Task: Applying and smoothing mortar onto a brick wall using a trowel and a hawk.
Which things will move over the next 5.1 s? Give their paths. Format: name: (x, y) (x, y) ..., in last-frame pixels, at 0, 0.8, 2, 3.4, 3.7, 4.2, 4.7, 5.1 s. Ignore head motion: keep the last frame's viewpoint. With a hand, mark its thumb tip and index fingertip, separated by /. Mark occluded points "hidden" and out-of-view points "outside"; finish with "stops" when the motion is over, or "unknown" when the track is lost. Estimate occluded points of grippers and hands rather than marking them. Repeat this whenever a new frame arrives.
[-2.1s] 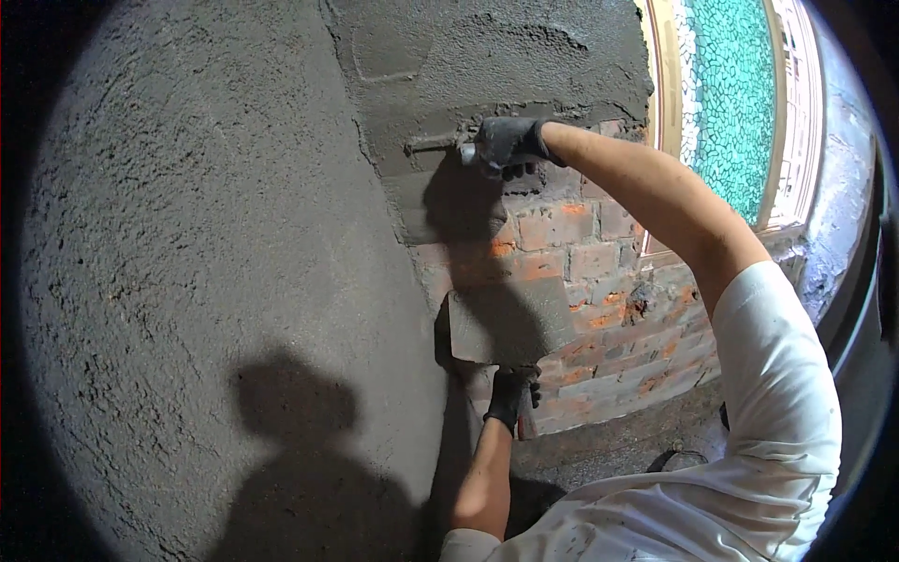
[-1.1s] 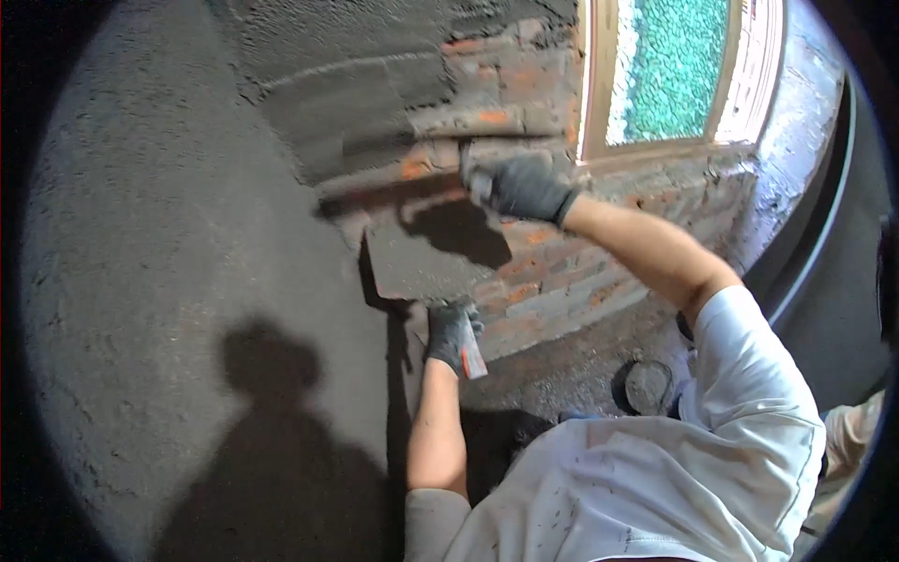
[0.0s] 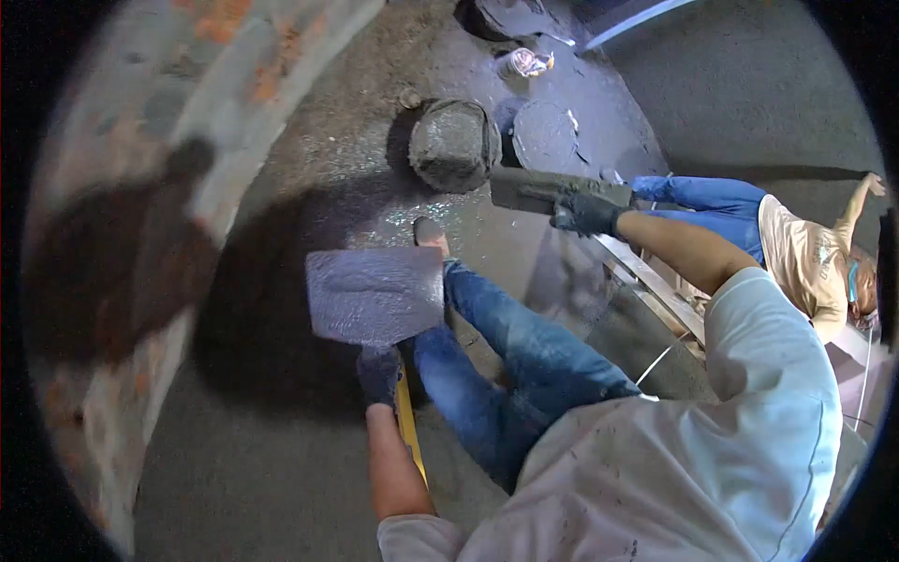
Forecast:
long rectangular plastering trowel: (559, 192) (483, 161) (542, 184) hidden hidden hidden hidden hidden
square mortar hawk with red handle: (375, 294) (439, 223) (418, 205) hidden hidden hidden hidden hidden
left hand: (386, 346)/(383, 346) (426, 264)/(424, 266) (421, 280)/(417, 280) unknown
right hand: (552, 222)/(552, 211) (485, 194)/(483, 188) (525, 250)/(528, 255) unknown

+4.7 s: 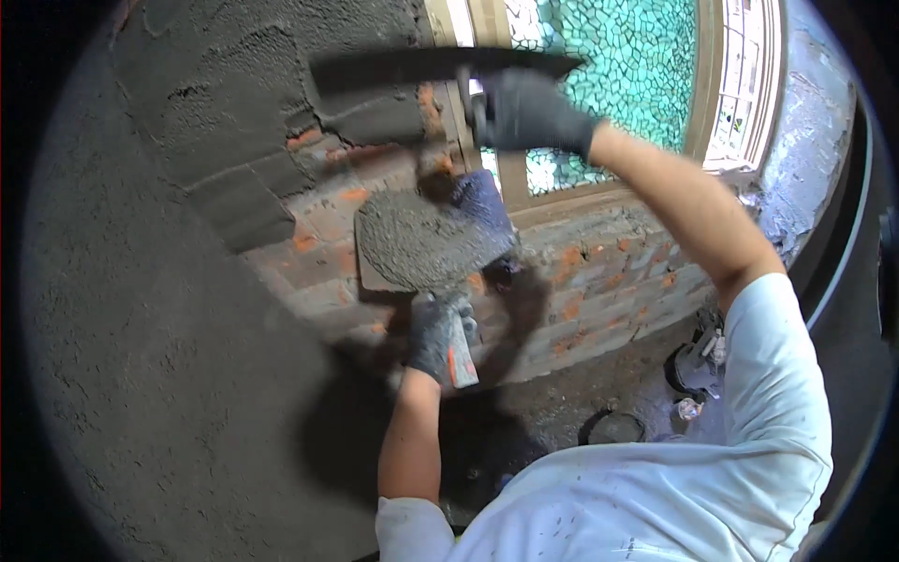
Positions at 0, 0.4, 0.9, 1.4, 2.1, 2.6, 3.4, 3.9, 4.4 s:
long rectangular plastering trowel: (447, 67) (466, 260) (409, 216) (342, 115) outside (448, 221) (457, 285) (312, 168) (451, 268)
square mortar hawk with red handle: (433, 236) (398, 220) (431, 295) (431, 273) (436, 273) (424, 286) (388, 297) (365, 304) (429, 347)
left hand: (465, 288)/(459, 292) (446, 284)/(445, 291) (444, 351)/(440, 349) (468, 322)/(472, 321) (470, 325)/(470, 323) (462, 329)/(455, 333) (416, 357)/(411, 352) (395, 350)/(393, 355) (448, 389)/(440, 393)
right hand: (480, 118)/(484, 109) (502, 287)/(497, 266) (428, 250)/(432, 240) (369, 147)/(375, 142) (360, 36)/(371, 34) (470, 248)/(480, 241) (477, 317)/(478, 300) (340, 190)/(347, 188) (497, 313)/(490, 307)

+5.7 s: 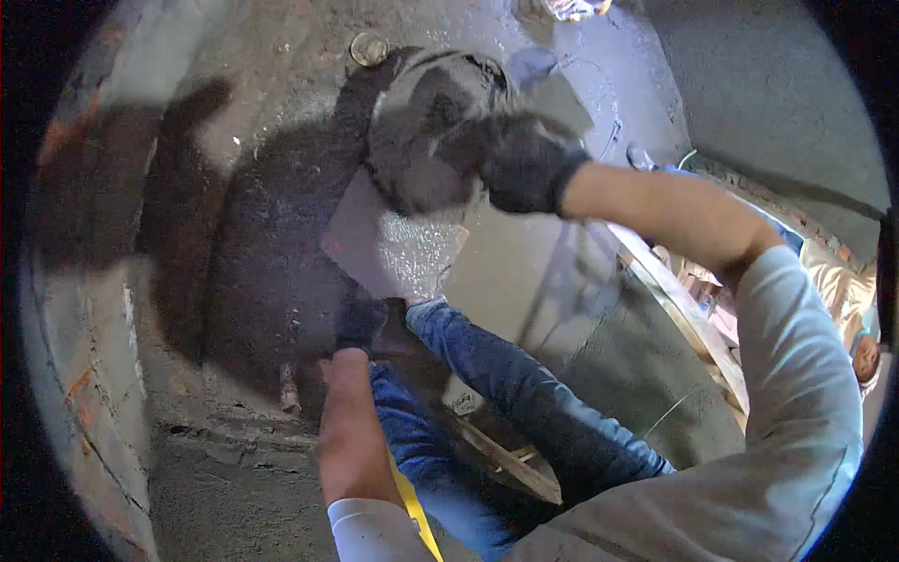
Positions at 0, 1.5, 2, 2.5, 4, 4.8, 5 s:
long rectangular plastering trowel: (508, 129) outside hidden hidden hidden hidden hidden
square mortar hawk with red handle: (396, 239) (414, 560) hidden hidden hidden hidden hidden
left hand: (380, 309)/(372, 302) (489, 551)/(475, 546) unknown
right hand: (498, 183)/(494, 172) outside/(663, 559) unknown

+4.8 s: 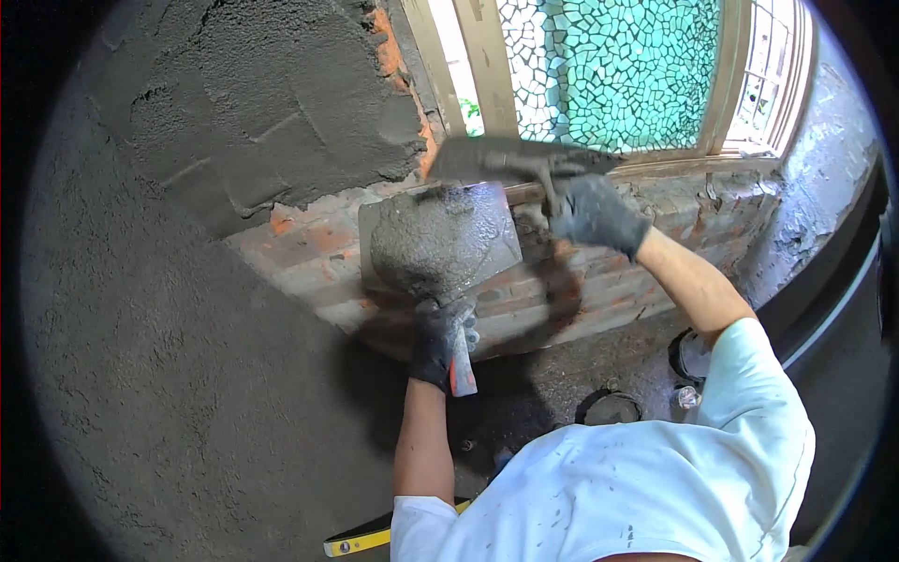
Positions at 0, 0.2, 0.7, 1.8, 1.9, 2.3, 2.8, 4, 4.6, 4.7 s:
long rectangular plastering trowel: (523, 159) (511, 258) (400, 186) (428, 64) (417, 70) (435, 91) (413, 21) (404, 286) (382, 284) (371, 289)
square mortar hawk with red handle: (438, 242) (430, 229) (391, 285) (497, 284) (484, 278) (467, 261) (461, 272) (386, 329) (358, 337) (353, 342)
left hand: (467, 303)/(465, 307) (472, 296)/(472, 306) (457, 325)/(450, 333) (504, 343)/(511, 341) (493, 337)/(497, 338) (481, 317)/(482, 320) (484, 316)/(487, 315) (450, 352)/(451, 359) (348, 393)/(345, 387) (348, 393)/(349, 389)
right hand: (558, 215)/(564, 210) (550, 293)/(545, 266) (423, 273)/(435, 264) (465, 114)/(455, 128) (463, 110)/(458, 124) (472, 151)/(472, 151) (453, 57)/(464, 56) (441, 318)/(450, 311) (401, 297)/(387, 280) (380, 302)/(371, 285)

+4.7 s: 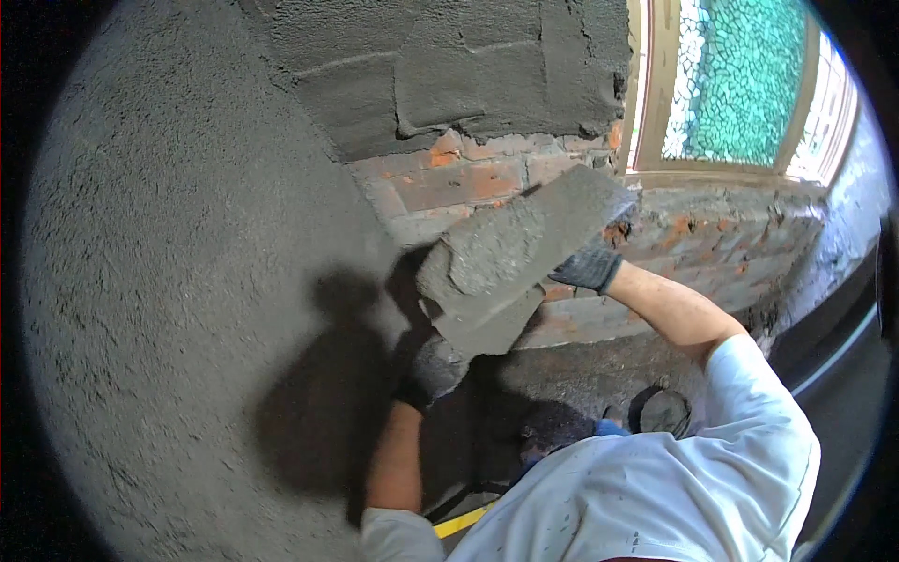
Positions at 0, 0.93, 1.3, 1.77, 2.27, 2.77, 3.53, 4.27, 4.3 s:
long rectangular plastering trowel: (525, 247) (403, 136) (422, 92) (444, 32) (518, 276) (577, 343) (675, 404) (662, 415) (664, 417)
square mortar hawk with red handle: (485, 306) (452, 264) (466, 264) (472, 267) (462, 286) (559, 373) (603, 441) stops
left hand: (475, 364)/(472, 360) (475, 310)/(478, 313) (488, 313)/(494, 309) (491, 313)/(497, 314) (495, 332)/(490, 336) (549, 408)/(543, 411) (581, 450)/(578, 450) (573, 444)/(572, 443) (573, 444)/(572, 443)
right hand: (534, 262)/(527, 243) (423, 170)/(430, 161) (433, 131)/(441, 122) (463, 74)/(469, 69) (544, 311)/(548, 307) (581, 386)/(583, 376) (662, 397)/(664, 403) (642, 421)/(647, 420) (640, 426)/(646, 425)

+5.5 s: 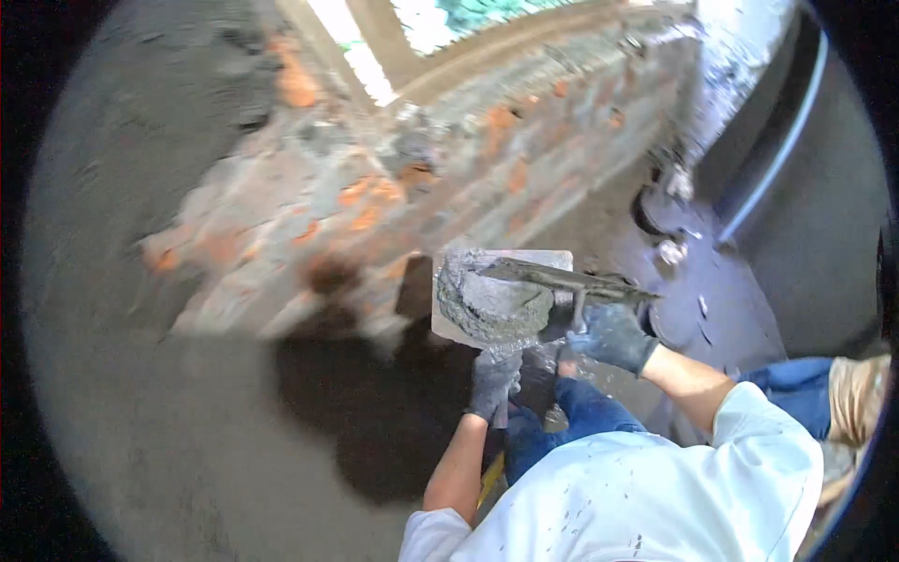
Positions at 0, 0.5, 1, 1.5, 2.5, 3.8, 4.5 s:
long rectangular plastering trowel: (565, 280) (416, 253) (257, 217) (129, 131) (301, 234) (307, 158) (333, 252)
square mortar hawk with red handle: (499, 298) (329, 345) (293, 323) (299, 299) (360, 302) (365, 261) (349, 308)
left hand: (516, 359)/(512, 359) (404, 400)/(396, 406) (347, 361)/(345, 364) (356, 337)/(360, 340) (402, 358)/(403, 355) (426, 291)/(424, 298) (416, 351)/(419, 347)
right hand: (575, 345)/(587, 336) (444, 259)/(422, 239) (302, 242)/(300, 220) (170, 160)/(157, 161) (331, 268)/(318, 244) (353, 165)/(363, 144) (383, 293)/(384, 274)

